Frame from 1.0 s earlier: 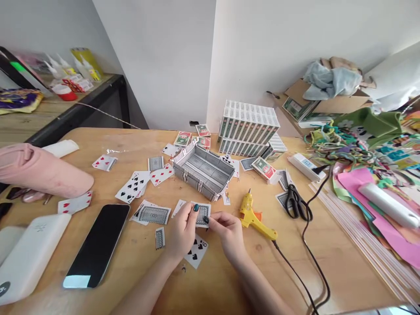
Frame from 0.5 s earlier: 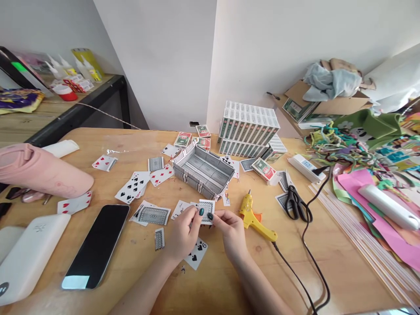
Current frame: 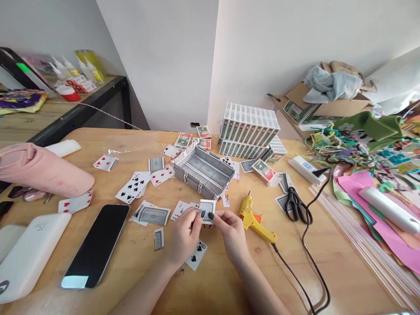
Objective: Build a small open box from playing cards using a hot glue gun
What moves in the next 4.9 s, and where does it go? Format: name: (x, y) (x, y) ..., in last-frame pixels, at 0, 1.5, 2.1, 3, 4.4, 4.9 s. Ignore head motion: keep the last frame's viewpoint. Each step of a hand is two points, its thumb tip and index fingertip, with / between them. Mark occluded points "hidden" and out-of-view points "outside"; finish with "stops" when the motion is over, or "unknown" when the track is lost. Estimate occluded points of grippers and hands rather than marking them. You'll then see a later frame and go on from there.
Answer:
open box made of playing cards: (203, 171) (205, 187) (189, 175) (192, 178) (189, 182) (189, 183)
cut playing card piece with patterned back: (207, 211) (230, 242) stops
left hand: (200, 214)/(199, 227) (218, 172)/(219, 184) (202, 208)/(207, 208) (204, 201)/(209, 208) unknown
right hand: (210, 215)/(211, 220) (233, 211)/(236, 196) (225, 186)/(214, 176) (214, 206)/(210, 210) (219, 200)/(217, 192) (221, 201)/(213, 203)

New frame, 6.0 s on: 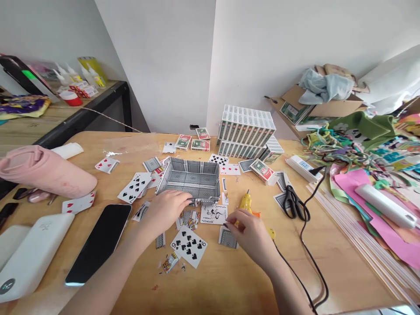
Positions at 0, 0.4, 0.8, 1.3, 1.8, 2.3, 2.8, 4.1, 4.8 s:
open box made of playing cards: (190, 181) (197, 177) (206, 178) (200, 173) (207, 188) (215, 195) (215, 194) (219, 193) (207, 188)
yellow hot glue gun: (247, 207) (247, 213) (268, 207) (272, 174) (247, 154) (227, 164) (220, 164) (237, 164) (227, 163)
left hand: (189, 199)/(193, 201) (195, 182)/(197, 185) (198, 161)/(198, 162) (193, 155)/(196, 162) (195, 169)/(196, 176) (193, 181)/(199, 179) (198, 179)/(202, 178) (212, 188)/(214, 180) (206, 181)/(204, 159)
right hand: (231, 223)/(228, 226) (256, 228)/(250, 212) (260, 213)/(260, 208) (248, 185)/(246, 189) (232, 167)/(231, 167) (225, 181)/(226, 182) (217, 178)/(224, 185) (237, 174)/(237, 182) (230, 179)/(231, 182)

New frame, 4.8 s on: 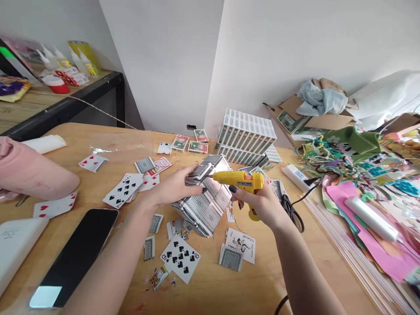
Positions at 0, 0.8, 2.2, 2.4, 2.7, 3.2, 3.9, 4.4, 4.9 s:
yellow hot glue gun: (241, 181) (238, 168) (237, 163) (238, 163) (238, 163) (240, 163) (226, 193) (237, 187) (232, 181)
right hand: (232, 190)/(233, 192) (229, 179)/(241, 185) (228, 171)/(244, 181) (227, 173)/(243, 179) (228, 172)/(245, 180) (231, 172)/(247, 180) (240, 192)/(241, 200) (234, 192)/(242, 198) (229, 190)/(241, 196)

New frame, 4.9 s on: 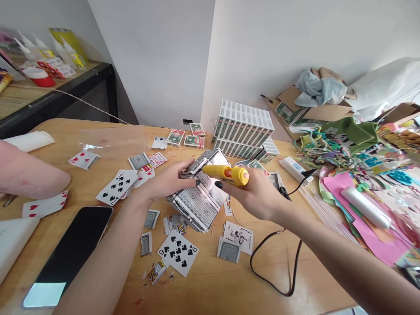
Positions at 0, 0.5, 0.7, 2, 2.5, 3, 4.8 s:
yellow hot glue gun: (227, 174) (242, 176) (266, 174) (233, 177) stops
left hand: (201, 181)/(200, 160) (201, 182)/(199, 158) (199, 184)/(201, 159) (188, 180)/(189, 187) (184, 181)/(183, 190) unknown
right hand: (224, 184)/(237, 189) (234, 185)/(236, 189) (253, 177)/(250, 181) (223, 180)/(227, 179) (221, 180)/(225, 183) (219, 179)/(225, 184) (221, 178)/(223, 178)

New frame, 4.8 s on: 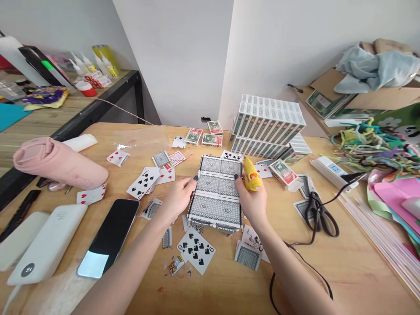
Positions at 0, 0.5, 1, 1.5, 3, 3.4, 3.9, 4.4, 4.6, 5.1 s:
open box made of playing cards: (217, 192) (217, 192) (217, 193) (217, 193) (223, 190) (223, 190) (223, 190) (224, 192) stops
yellow hot glue gun: (251, 175) (252, 175) (252, 175) (252, 175) (258, 176) (258, 175) (257, 175) (257, 175) stops
left hand: (197, 180)/(196, 192) (197, 180)/(193, 193) (201, 181)/(203, 184) (197, 180)/(200, 186) (206, 187)/(209, 184) (207, 179)/(210, 183) (209, 181)/(206, 184) unknown

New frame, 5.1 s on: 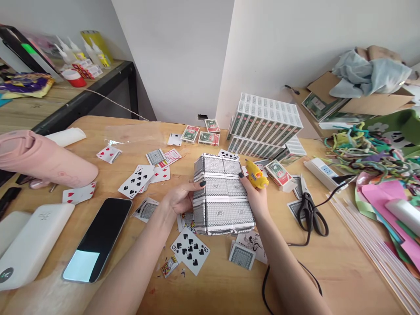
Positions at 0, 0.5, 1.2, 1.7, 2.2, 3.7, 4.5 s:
open box made of playing cards: (222, 195) (222, 195) (223, 197) (205, 156) (207, 162) (203, 163) (201, 165)
yellow hot glue gun: (256, 174) (256, 174) (257, 175) (262, 175) (266, 174) (270, 174) (276, 174)
left hand: (206, 187)/(210, 182) (210, 187)/(214, 181) (211, 190)/(216, 184) (213, 170)/(212, 161) (208, 183)/(211, 171) (212, 202)/(214, 188) (187, 158)/(184, 159)
right hand: (241, 175)/(243, 175) (242, 175)/(244, 175) (241, 175)/(243, 177) (246, 173)/(247, 171) (251, 176)/(252, 174) (258, 173)/(258, 169) (261, 174)/(263, 171)

